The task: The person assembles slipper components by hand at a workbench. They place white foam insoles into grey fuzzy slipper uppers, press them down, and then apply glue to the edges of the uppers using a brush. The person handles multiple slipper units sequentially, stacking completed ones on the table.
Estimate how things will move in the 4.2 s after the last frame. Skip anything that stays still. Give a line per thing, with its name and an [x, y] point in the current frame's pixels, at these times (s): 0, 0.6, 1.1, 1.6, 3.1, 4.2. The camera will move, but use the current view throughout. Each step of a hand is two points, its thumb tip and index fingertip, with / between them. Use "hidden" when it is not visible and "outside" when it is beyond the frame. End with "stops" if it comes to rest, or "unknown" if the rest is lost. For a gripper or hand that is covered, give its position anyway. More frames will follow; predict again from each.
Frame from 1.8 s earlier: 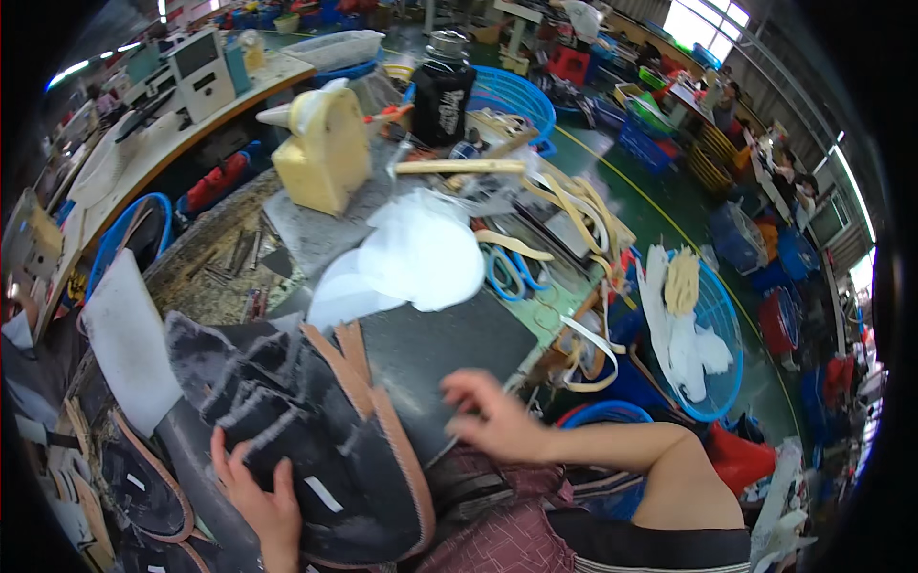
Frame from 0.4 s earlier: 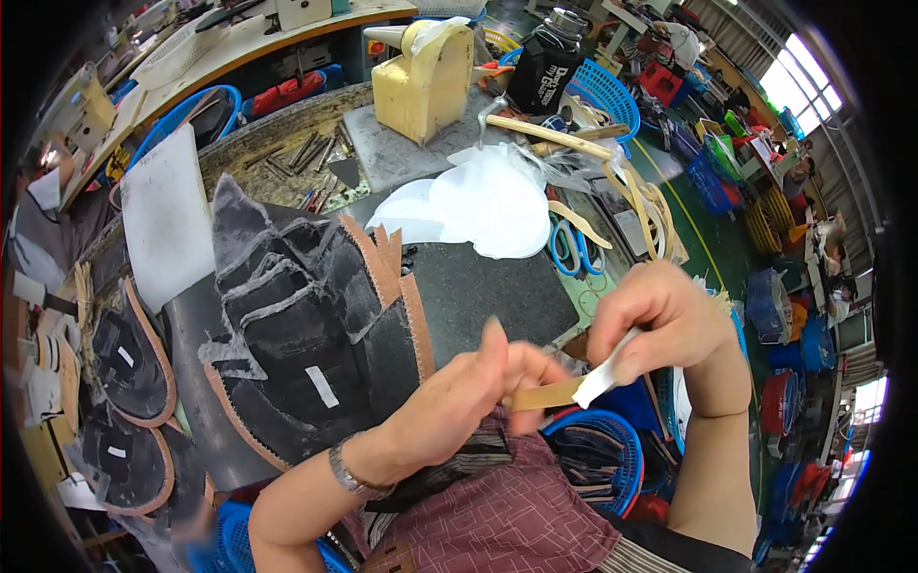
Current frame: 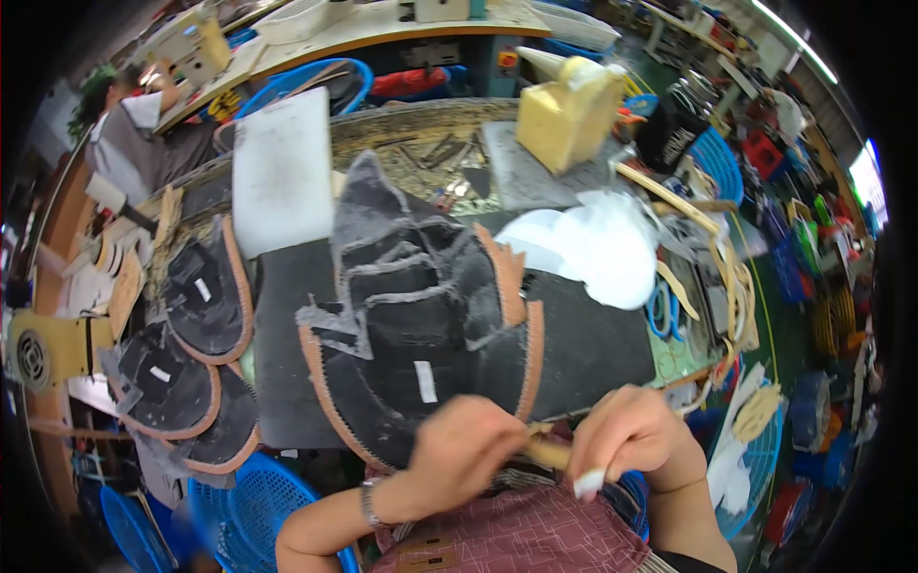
white tape strip with tan backing: [571, 466] [411, 328] [450, 329] [496, 306] [386, 297] [501, 281]
black fur-lined slipper upper: [409, 315] [409, 315] [409, 315] [409, 315] [403, 319] [458, 312]
left hand: [516, 443]/[512, 423] [400, 344]/[403, 308] [400, 324]/[397, 306] [450, 309]/[441, 299] [383, 305]/[382, 288] [438, 293]/[432, 279]
right hand: [603, 478]/[586, 476] [425, 328]/[413, 323] [492, 348]/[492, 334] [554, 311]/[559, 296] [396, 300]/[401, 296] [569, 282]/[570, 251]

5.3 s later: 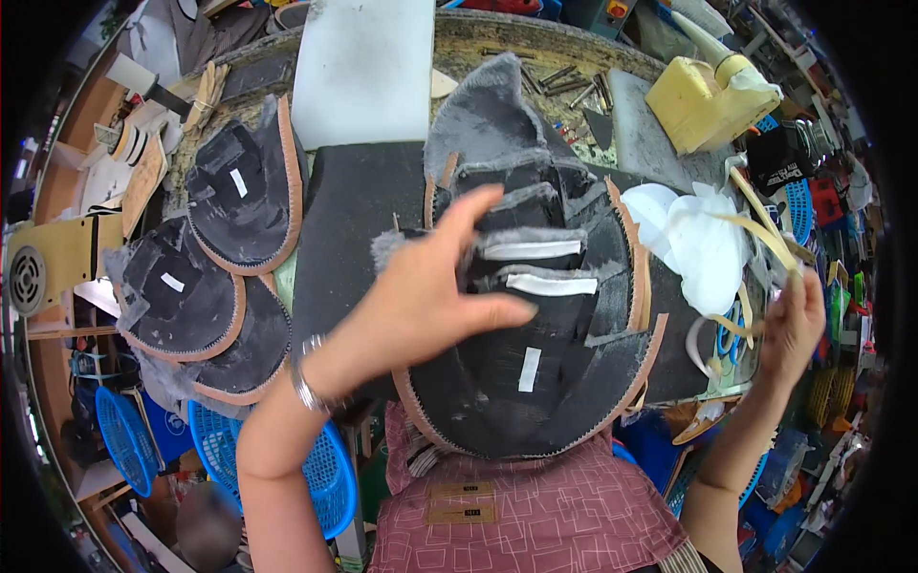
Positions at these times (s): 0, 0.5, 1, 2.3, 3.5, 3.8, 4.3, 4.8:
white tape strip with tan backing: [775, 251] [766, 358] [624, 432] [573, 226] [493, 213] [503, 202] [566, 202] [574, 193]
black fur-lined slipper upper: [528, 380] [269, 293] [260, 291] stops
black fur-lined slipper upper: [531, 256] [249, 203] [234, 208] stops
black fur-lined slipper upper: [519, 212] [519, 212] [528, 378] [525, 322] [526, 332] stops
black fur-lined slipper upper: hidden [517, 219] [517, 219] [517, 219] [487, 226] [498, 223] [549, 230] [550, 223]
left hand: [510, 304]/[495, 203] [241, 240]/[192, 179] [493, 330]/[496, 295] [523, 240]/[517, 215] [473, 222]/[479, 191] [485, 204]/[483, 185] [540, 209]/[528, 182] [549, 192]/[548, 176]
right hand: [792, 272]/[791, 278] [780, 343]/[777, 341] [622, 431]/[607, 419] [623, 239]/[635, 192] [507, 208]/[506, 205] [515, 202]/[514, 197] [595, 216]/[600, 203] [573, 213]/[587, 191]

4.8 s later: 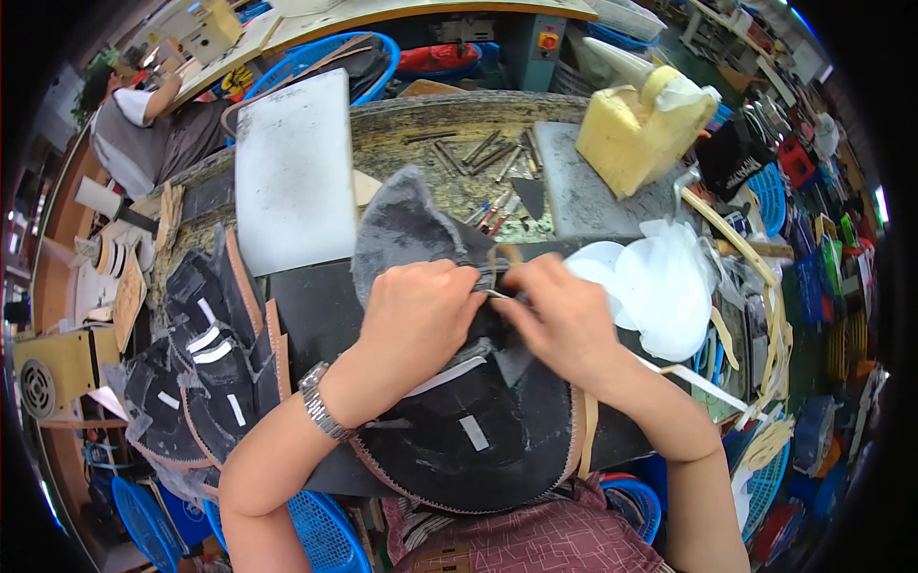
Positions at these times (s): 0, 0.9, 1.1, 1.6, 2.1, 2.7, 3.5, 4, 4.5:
white tape strip with tan backing: [499, 291] hidden [732, 477] [452, 377] [461, 360] [532, 331] [580, 398] [464, 343] [492, 337]
black fur-lined slipper upper: [470, 437] [333, 489] [236, 438] [251, 402] stops
black fur-lined slipper upper: [485, 322] [361, 420] [176, 332] [219, 317] stops
black fur-lined slipper upper: hidden [467, 388] [467, 388] [494, 418] [494, 419] [494, 423] [469, 443] [481, 443] [481, 443]
left hand: [472, 298]/[470, 281] [244, 429]/[209, 345] [183, 379]/[154, 320] [440, 373]/[430, 332] [432, 356]/[433, 338] [478, 342]/[471, 326] [469, 385]/[464, 334] [452, 345]/[450, 310] [451, 338]/[446, 313]

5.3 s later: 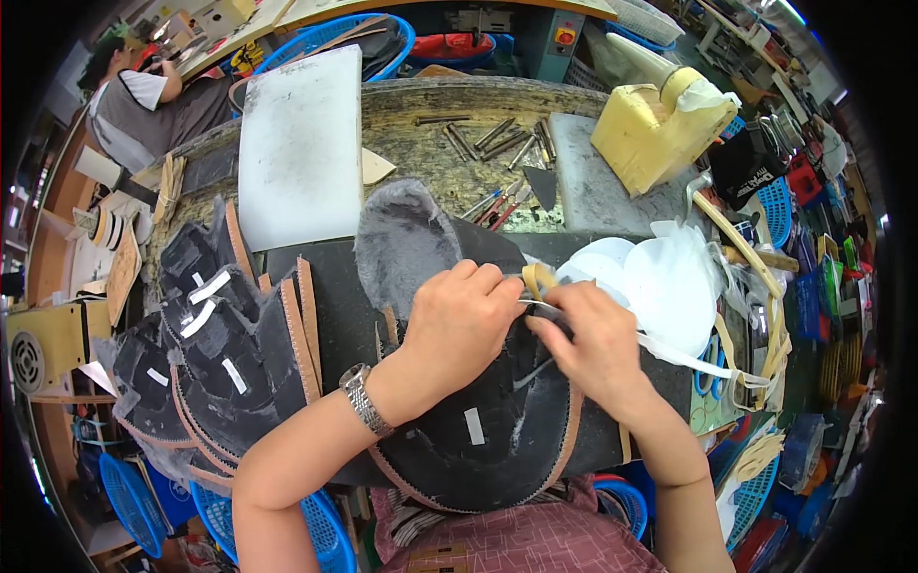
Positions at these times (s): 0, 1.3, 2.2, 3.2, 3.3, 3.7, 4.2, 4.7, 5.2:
white tape strip with tan backing: [536, 294] [583, 443] [713, 484] [477, 400] [479, 398] [535, 412] [575, 405] [590, 461] [747, 454]
black fur-lined slipper upper: [516, 322] [199, 259] stops
black fur-lined slipper upper: [483, 282] [483, 282] [442, 330] [487, 478] [488, 477] [487, 477] [492, 477] [491, 476] [475, 477]
left hand: [510, 307]/[513, 289] [568, 451]/[568, 441] [445, 250]/[445, 224] [469, 418]/[479, 386] [472, 416]/[480, 388] [473, 403]/[473, 388] [523, 405]/[524, 388] [517, 397]/[517, 390] [484, 395]/[483, 380]
right hand: [539, 326]/[557, 296] [586, 430]/[576, 426] [712, 513]/[720, 490] [488, 408]/[482, 401] [488, 406]/[484, 400] [569, 429]/[573, 417] [604, 412]/[618, 389] [611, 453]/[620, 442] [761, 459]/[759, 459]

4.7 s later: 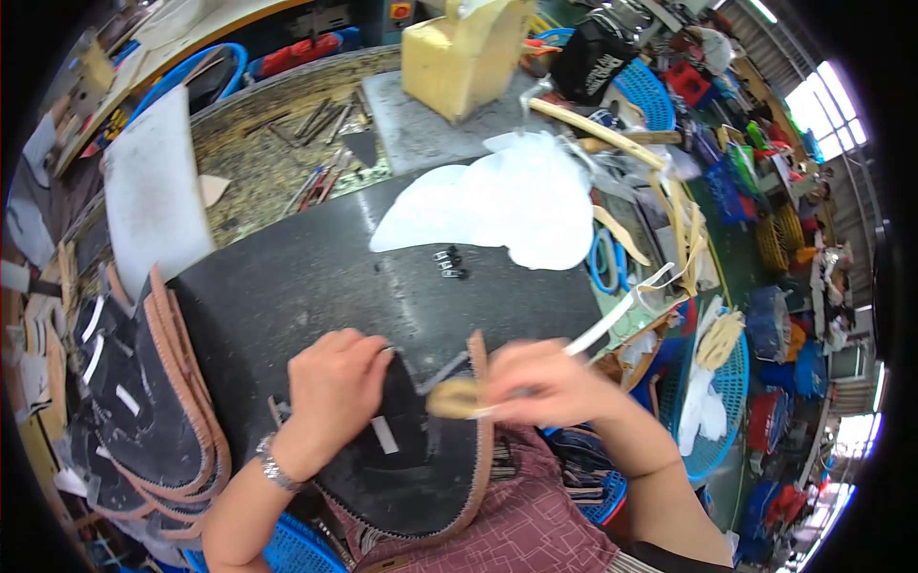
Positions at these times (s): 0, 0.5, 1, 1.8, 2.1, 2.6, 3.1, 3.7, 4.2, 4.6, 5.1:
white tape strip with tan backing: [495, 401] [701, 340] [648, 359] [648, 359] [648, 359] [648, 359] hidden hidden hidden hidden hidden
black fur-lined slipper upper: [394, 447] [386, 455] [378, 450] [313, 374] [313, 374] [313, 374] [313, 374] [313, 374] [332, 426] [312, 427] [365, 404]
white crescent foam insert: hidden hidden hidden [541, 205] [545, 194] [651, 110] [353, 440] [344, 433] [369, 476] [367, 487] [417, 467]
left hand: [385, 356]/[381, 349] [354, 365]/[350, 351] [323, 382]/[320, 352] [513, 288]/[520, 273] [515, 290]/[519, 280] [521, 283]/[524, 272] [305, 441]/[272, 398] [272, 374]/[228, 335] [262, 374]/[234, 342] [291, 459]/[278, 439] [292, 384]/[274, 359]
right hand: [511, 384]/[513, 369] [720, 339]/[718, 340] [656, 306]/[672, 304] [570, 225]/[546, 212] [564, 214]/[548, 197] [673, 127]/[673, 125] [391, 399]/[394, 390] [360, 321]/[364, 292] [310, 350]/[309, 329] [343, 381]/[322, 366] [356, 364]/[315, 341]

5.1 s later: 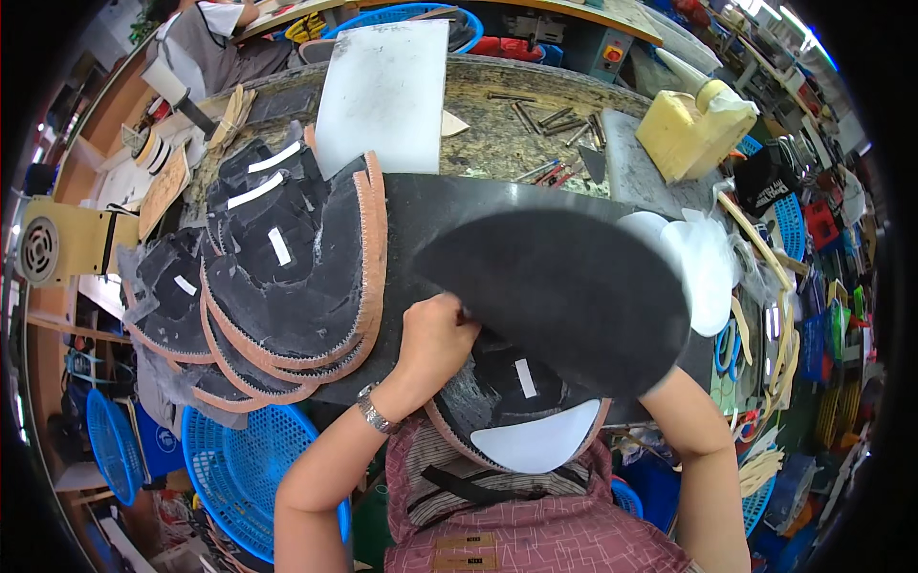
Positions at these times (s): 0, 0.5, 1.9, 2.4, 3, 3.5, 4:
black fur-lined slipper upper: [285, 262] [285, 262] [285, 262] [284, 285] [493, 318] stops
black fur-lined slipper upper: [528, 365] [513, 396] [510, 382] [487, 161] stops
left hand: [466, 321]/[464, 291] [478, 331]/[482, 314] [485, 346]/[480, 291] [213, 251]/[198, 234] [632, 319]/[651, 293] [648, 307]/[668, 295] [679, 311]/[684, 307]
right hand: [540, 328]/[521, 293] [538, 337]/[525, 319] [535, 449]/[516, 433] [583, 238]/[583, 202] [688, 252]/[689, 225] [704, 321]/[708, 319] [719, 311]/[717, 308]

